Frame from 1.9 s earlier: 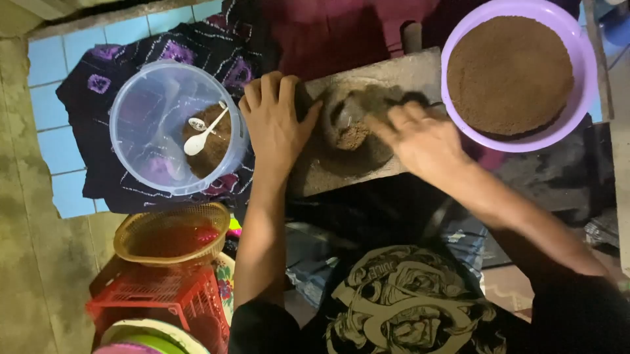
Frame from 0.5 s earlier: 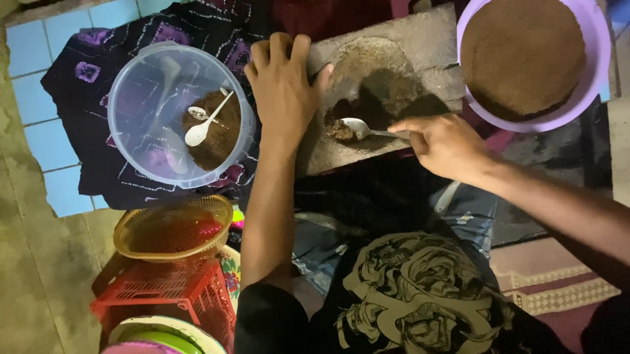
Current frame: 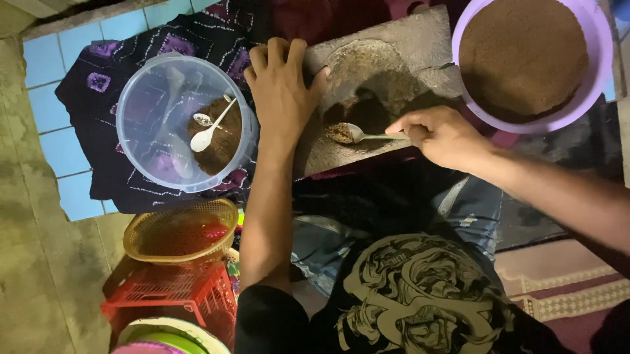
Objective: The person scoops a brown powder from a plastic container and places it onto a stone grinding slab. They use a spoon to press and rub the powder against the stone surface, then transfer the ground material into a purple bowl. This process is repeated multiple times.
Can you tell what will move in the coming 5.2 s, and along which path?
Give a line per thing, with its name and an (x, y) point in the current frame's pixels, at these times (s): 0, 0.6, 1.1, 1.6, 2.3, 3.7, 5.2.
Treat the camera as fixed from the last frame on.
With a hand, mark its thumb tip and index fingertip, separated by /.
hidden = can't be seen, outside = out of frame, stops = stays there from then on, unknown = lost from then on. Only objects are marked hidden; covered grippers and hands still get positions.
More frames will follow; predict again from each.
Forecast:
large metal spoon: (374, 137) (395, 99) (544, 53) (616, 50) (609, 46) (559, 65) (371, 91)
left hand: (327, 73)/(301, 54) (326, 70)/(302, 48) (323, 58)/(302, 34) outside (538, 13)/(540, 6) (484, 54)/(474, 23) (306, 102)/(279, 47)
right hand: (410, 127)/(387, 133) (440, 96)/(417, 97) (595, 55)/(569, 59) outside outside (569, 88)/(563, 77) (398, 97)/(385, 99)

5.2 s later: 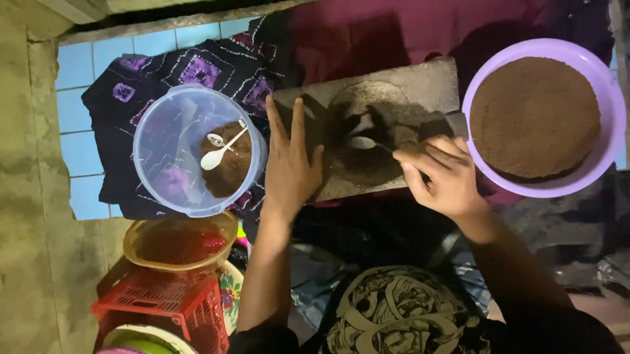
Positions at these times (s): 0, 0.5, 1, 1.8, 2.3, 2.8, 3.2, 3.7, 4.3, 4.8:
large metal spoon: (382, 148) (387, 152) (391, 160) (380, 184) (389, 175) (384, 176) (416, 178) (408, 188) (413, 201) (423, 196)
left hand: (318, 147)/(299, 97) (319, 157)/(301, 110) (336, 138)/(318, 89) (343, 144)/(325, 137) (344, 147)/(324, 138) (346, 144)/(324, 140) (343, 145)/(324, 140) (345, 144)/(323, 139) (346, 140)/(324, 135) (347, 135)/(325, 127)
right hand: (407, 158)/(395, 157) (405, 167)/(398, 167) (405, 173)/(401, 174) (401, 199)/(384, 180) (407, 187)/(392, 179) (407, 186)/(390, 179) (436, 199)/(413, 190) (442, 212)/(410, 209) (423, 218)/(410, 215) (429, 215)/(420, 211)

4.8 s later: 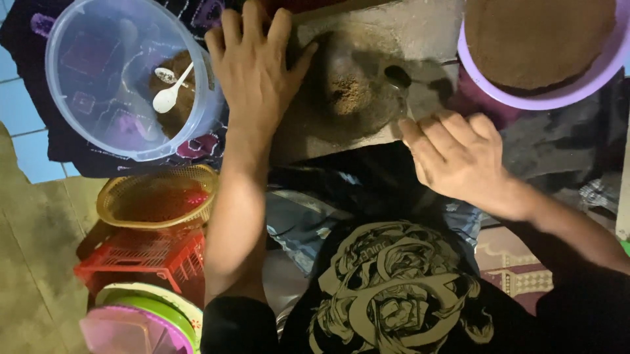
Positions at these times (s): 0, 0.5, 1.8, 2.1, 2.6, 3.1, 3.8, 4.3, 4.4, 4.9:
large metal spoon: (408, 108) (348, 89) (382, 84) (386, 79) (365, 111) (356, 123) (359, 109) (405, 41) (409, 34) (422, 28)
left hand: (312, 39)/(279, 26) (314, 32)/(280, 5) (324, 28)/(284, 13) (328, 28)/(283, 17) (328, 22)/(280, 18) (325, 21)/(281, 16) (325, 6)/outside outside outside outside
right hand: (415, 131)/(405, 128) (382, 113)/(348, 103) (401, 102)/(393, 91) (415, 106)/(405, 75) (402, 128)/(380, 116) (392, 131)/(374, 128) (395, 119)/(380, 112) (459, 40)/(434, 43) (463, 34)/(440, 37) (471, 26)/(447, 30)

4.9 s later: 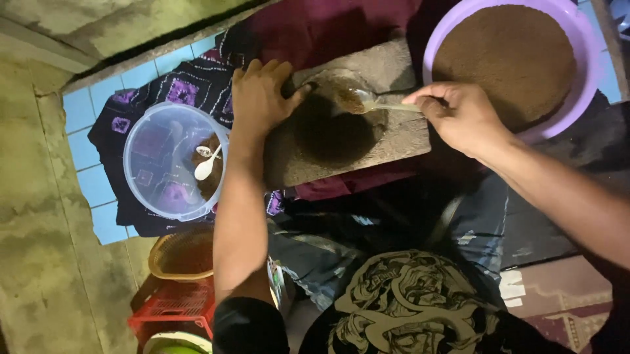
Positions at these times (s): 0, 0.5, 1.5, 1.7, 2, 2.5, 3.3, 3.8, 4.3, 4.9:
large metal spoon: (386, 105) (393, 101) (550, 64) (622, 58) (619, 59) (539, 99) (518, 78) (528, 100) (563, 28) (579, 54)
left hand: (308, 88)/(284, 81) (271, 75)/(279, 42) (430, 41)/(478, 15) (476, 45)/(505, 34) (523, 49)/(505, 22) (455, 87)/(445, 61) (448, 90)/(446, 63) (453, 86)/(448, 61) stops
right hand: (421, 100)/(406, 104) (434, 93)/(415, 99) (619, 55)/(587, 61) outside outside (584, 106)/(564, 99) (555, 81)/(534, 82) (572, 99)/(551, 90) (606, 26)/(587, 26) (622, 63)/(603, 60)

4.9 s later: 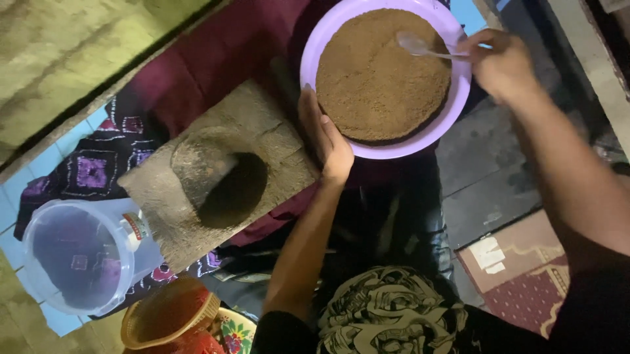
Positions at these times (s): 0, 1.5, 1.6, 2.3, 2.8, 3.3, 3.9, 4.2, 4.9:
large metal spoon: (436, 53) (421, 110) (427, 110) (449, 106) (447, 102) (391, 96) (218, 171) stops
left hand: (322, 120)/(309, 93) (321, 120)/(313, 94) (322, 121)/(312, 94) (319, 118)/(313, 93) (334, 133)/(320, 103) (172, 238)/(162, 181) (173, 216)/(122, 193) (169, 217)/(130, 193) (159, 216)/(133, 191)
right hand: (475, 54)/(458, 55) (455, 109)/(443, 112) (458, 111)/(452, 110) (479, 117)/(465, 109) (463, 120)/(451, 107) (425, 104)/(415, 98) (226, 162)/(220, 161) (235, 148)/(215, 137) (238, 141)/(227, 143)

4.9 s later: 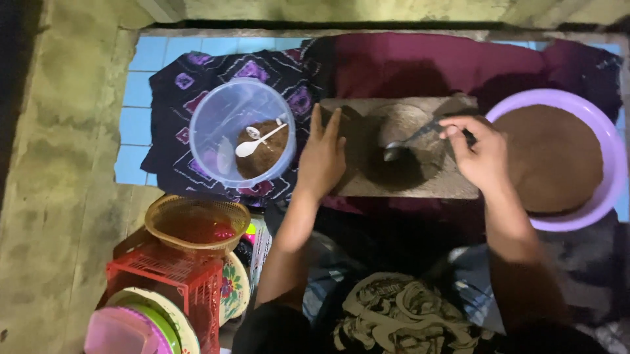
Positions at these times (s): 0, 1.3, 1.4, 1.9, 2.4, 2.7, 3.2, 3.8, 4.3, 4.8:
large metal spoon: (414, 137) (413, 140) (414, 139) (392, 143) hidden hidden hidden hidden hidden hidden
clear plastic container: (242, 134) (242, 134) (242, 134) (242, 134) (247, 137) (258, 140) (258, 142) (258, 146) (255, 144) (255, 141)
white plastic spoon: (258, 142) (258, 142) (258, 142) (258, 142) (247, 146) (261, 149) (248, 153) (265, 144) (281, 160) (278, 163)
left hand: (342, 140)/(340, 111) (337, 138)/(335, 110) (337, 139)/(332, 113) (174, 138)/(171, 124) (195, 162)/(184, 145) (200, 167)/(192, 151) (203, 167)/(192, 148) (200, 173)/(192, 156) (198, 169)/(188, 152) (197, 164)/(188, 146)
right hand: (453, 127)/(442, 124) (462, 128)/(446, 123) (462, 128)/(446, 123) (392, 97)/(378, 98) (254, 128)/(261, 129) (261, 133)/(263, 136) (249, 142)/(261, 150) (268, 141)/(272, 144) (284, 148)/(291, 153) (277, 148)/(288, 153)

